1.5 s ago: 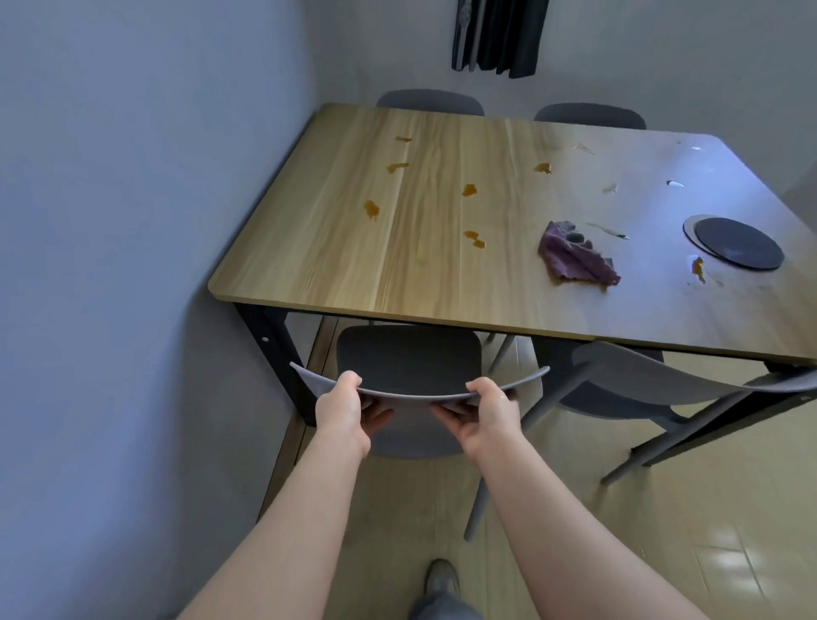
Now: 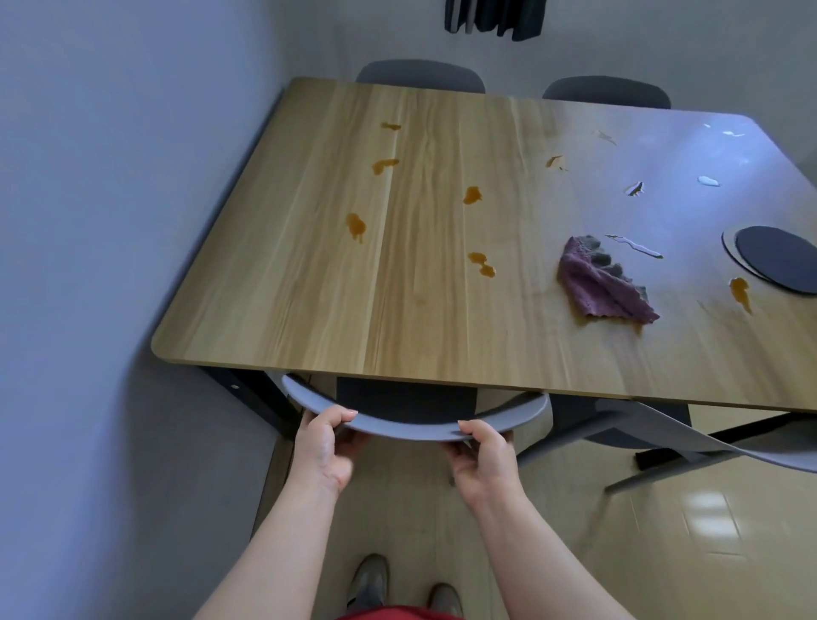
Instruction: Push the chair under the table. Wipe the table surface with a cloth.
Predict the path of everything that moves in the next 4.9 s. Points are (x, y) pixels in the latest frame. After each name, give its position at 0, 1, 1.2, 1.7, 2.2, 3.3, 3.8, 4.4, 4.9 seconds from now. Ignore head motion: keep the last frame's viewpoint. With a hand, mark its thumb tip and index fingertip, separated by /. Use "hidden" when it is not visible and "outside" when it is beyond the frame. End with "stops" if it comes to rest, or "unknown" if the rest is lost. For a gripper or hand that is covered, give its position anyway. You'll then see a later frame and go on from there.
gray plastic chair: (411, 422) (408, 412) (412, 412) (419, 459) stops
purple and gray cloth: (603, 284) (603, 284) (603, 284) (603, 284) (603, 284) (605, 269) (572, 284) (555, 267) (543, 272)
left hand: (354, 414)/(342, 402) (366, 414)/(357, 404) (363, 413)/(355, 405) (379, 405)/(393, 411) (404, 366)/(422, 362) (483, 288)/(440, 280) (475, 300)/(436, 294) (481, 290)/(441, 278) (453, 303)/(435, 284)
right hand: (452, 423)/(471, 411) (458, 422)/(473, 414) (462, 432)/(477, 419) (470, 446)/(462, 440) (506, 396)/(499, 388) (566, 267)/(556, 247) (532, 295)/(524, 299) (521, 264)/(511, 267) (509, 265)/(510, 254)

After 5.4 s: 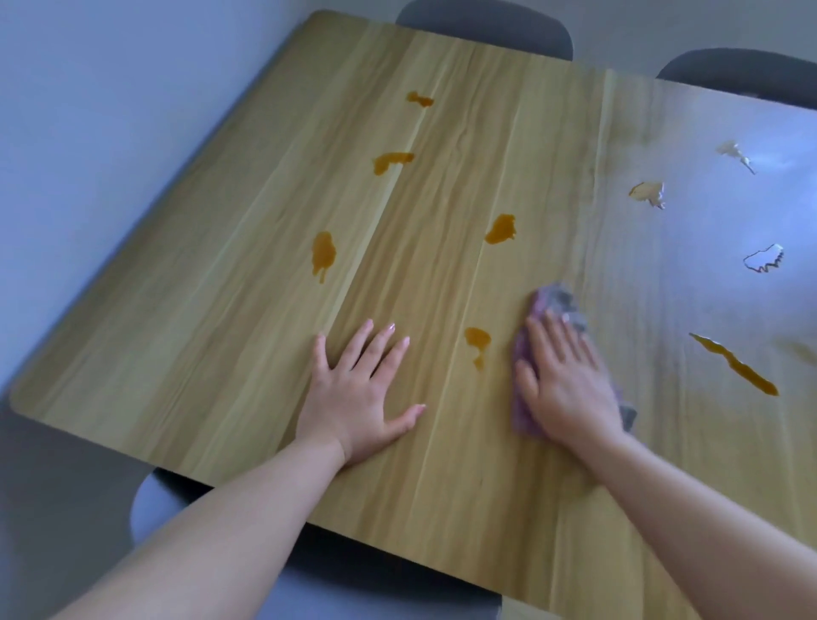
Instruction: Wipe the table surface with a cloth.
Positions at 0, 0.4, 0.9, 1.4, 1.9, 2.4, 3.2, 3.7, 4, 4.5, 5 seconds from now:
purple and gray cloth: (564, 364) (520, 369) (524, 365) (494, 378) (359, 365) (368, 264) (307, 288) (340, 280) (335, 311) (472, 335) (531, 275)
left hand: (420, 402)/(398, 344) (399, 389)/(394, 355) (389, 378)/(391, 350) (382, 379)/(395, 343) (259, 310)/(259, 261) (240, 306)/(251, 258) (221, 291)/(240, 278) (227, 297)/(240, 288) (234, 307)/(242, 291) (398, 272)/(397, 230) (393, 286)/(386, 261)
right hand: (516, 356)/(528, 319) (479, 377)/(479, 337) (477, 368)/(484, 337) (450, 369)/(463, 325) (309, 363)/(333, 322) (338, 255)/(364, 225) (263, 287)/(286, 265) (301, 275)/(323, 243) (286, 304)/(307, 278) (420, 328)/(440, 306) (495, 257)/(528, 228)

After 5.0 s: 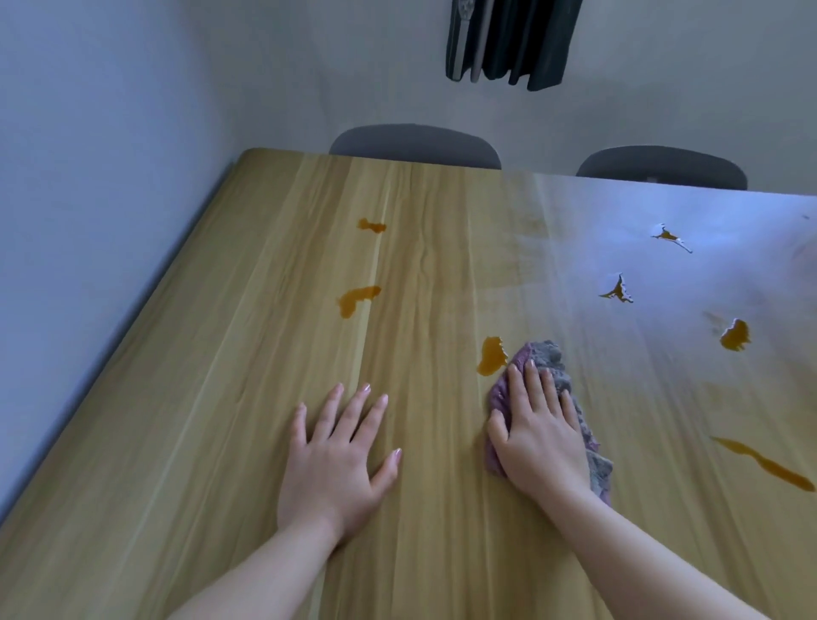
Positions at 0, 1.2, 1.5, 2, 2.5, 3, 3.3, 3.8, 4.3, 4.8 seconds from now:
purple and gray cloth: (546, 419) (487, 398) (527, 378) (460, 352) (374, 315) (401, 296) (393, 326) (441, 326) (473, 334) (505, 435)
left hand: (391, 454)/(373, 415) (378, 451)/(372, 419) (379, 457)/(371, 431) (327, 373)/(304, 328) (321, 373)/(302, 324) (317, 372)/(299, 322) (318, 372)/(301, 323) (319, 373)/(302, 325) (324, 371)/(301, 327) (320, 378)/(311, 338)
right hand: (499, 400)/(519, 354) (438, 376)/(456, 336) (490, 353)/(515, 326) (418, 332)/(442, 302) (333, 310)/(335, 278) (362, 286)/(370, 261) (356, 327)/(351, 297) (398, 314)/(411, 284) (435, 314)/(454, 287) (466, 406)/(494, 370)

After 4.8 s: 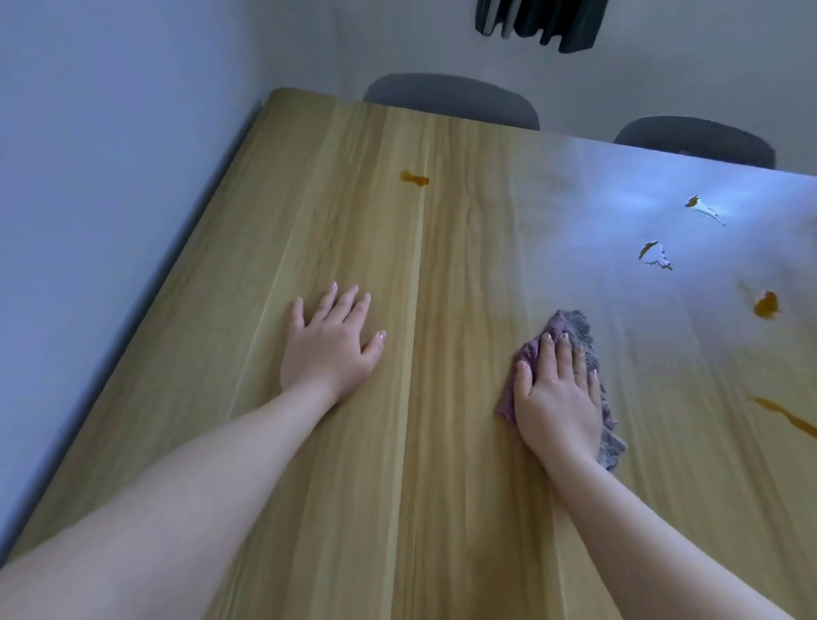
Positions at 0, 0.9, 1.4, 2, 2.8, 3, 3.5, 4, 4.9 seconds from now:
purple and gray cloth: (562, 387) (601, 523) (560, 581) outside (734, 559) (743, 562) outside outside outside
left hand: (379, 325)/(366, 286) (423, 497)/(417, 426) (510, 535)/(506, 456) outside/(693, 519) (815, 550)/(723, 455) outside/(738, 460) outside outside outside
right hand: (525, 358)/(549, 326) (544, 502)/(556, 449) (573, 530)/(568, 465) outside outside outside outside outside outside

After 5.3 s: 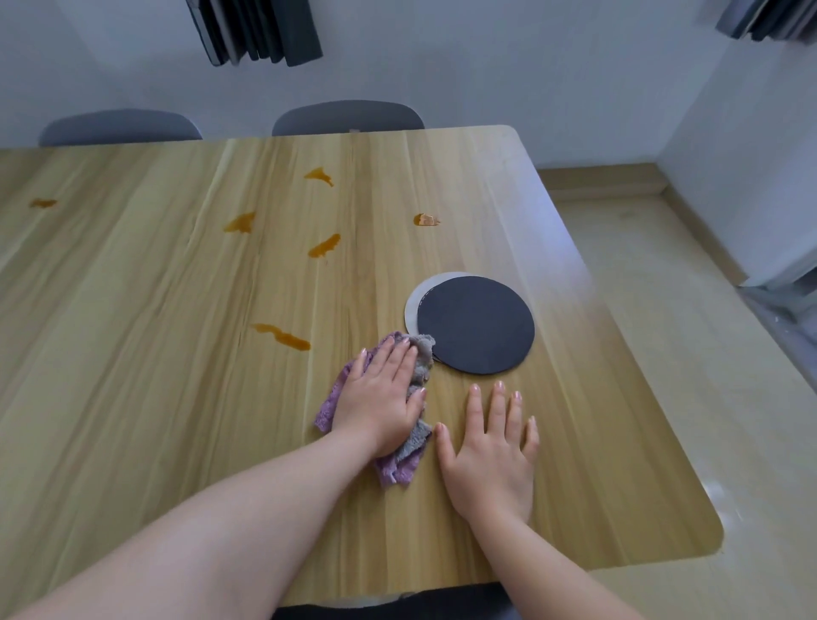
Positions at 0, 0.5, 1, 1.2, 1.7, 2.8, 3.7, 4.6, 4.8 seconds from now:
purple and gray cloth: (383, 405) (342, 423) (273, 401) (250, 378) (258, 354) (276, 355) (315, 263) (305, 285) (313, 262)
left hand: (426, 379)/(414, 334) (377, 407)/(381, 353) (307, 368)/(298, 330) (275, 347)/(257, 316) (286, 327)/(271, 298) (304, 334)/(300, 316) (343, 241)/(340, 214) (330, 258)/(330, 236) (335, 237)/(327, 213)
right hand: (447, 424)/(477, 374) (441, 418)/(476, 376) (361, 358)/(358, 319) (359, 354)/(358, 320) (362, 367)/(370, 356) (369, 271)/(377, 245) (361, 254)/(374, 230) stops

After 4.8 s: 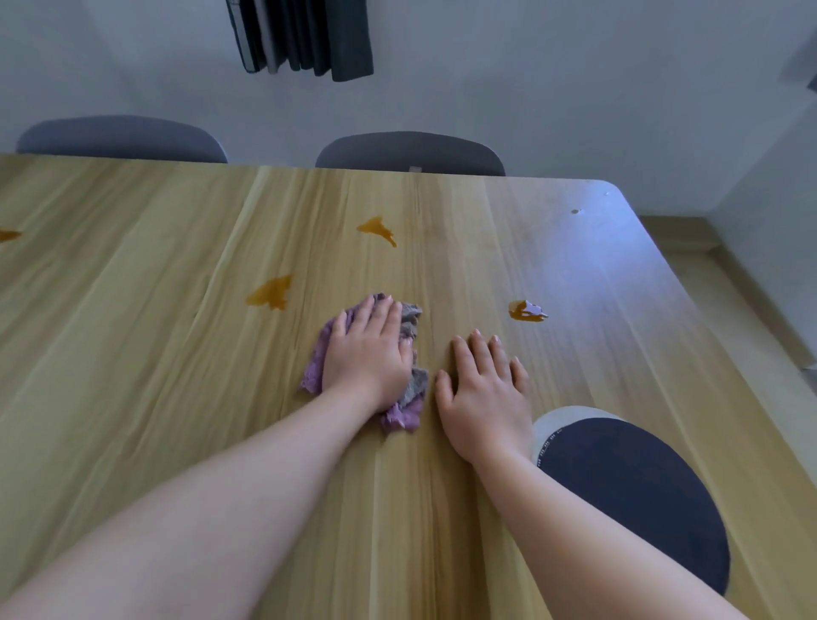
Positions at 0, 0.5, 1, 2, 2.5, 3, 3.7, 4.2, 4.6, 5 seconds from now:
purple and gray cloth: (370, 362) (356, 366) (320, 374) (265, 415) (273, 352) (279, 322) (304, 447) outside outside outside
left hand: (406, 331)/(394, 291) (393, 335)/(381, 294) (358, 341)/(349, 300) (308, 387)/(325, 331) (313, 328)/(316, 287) (315, 298)/(309, 264) (357, 418)/(359, 363) (471, 604)/(451, 511) outside outside
right hand: (444, 365)/(456, 327) (447, 366)/(459, 328) (447, 366)/(458, 330) (351, 319)/(367, 293) (351, 318)/(366, 289) (352, 318)/(365, 290) (376, 429)/(374, 414) outside outside outside

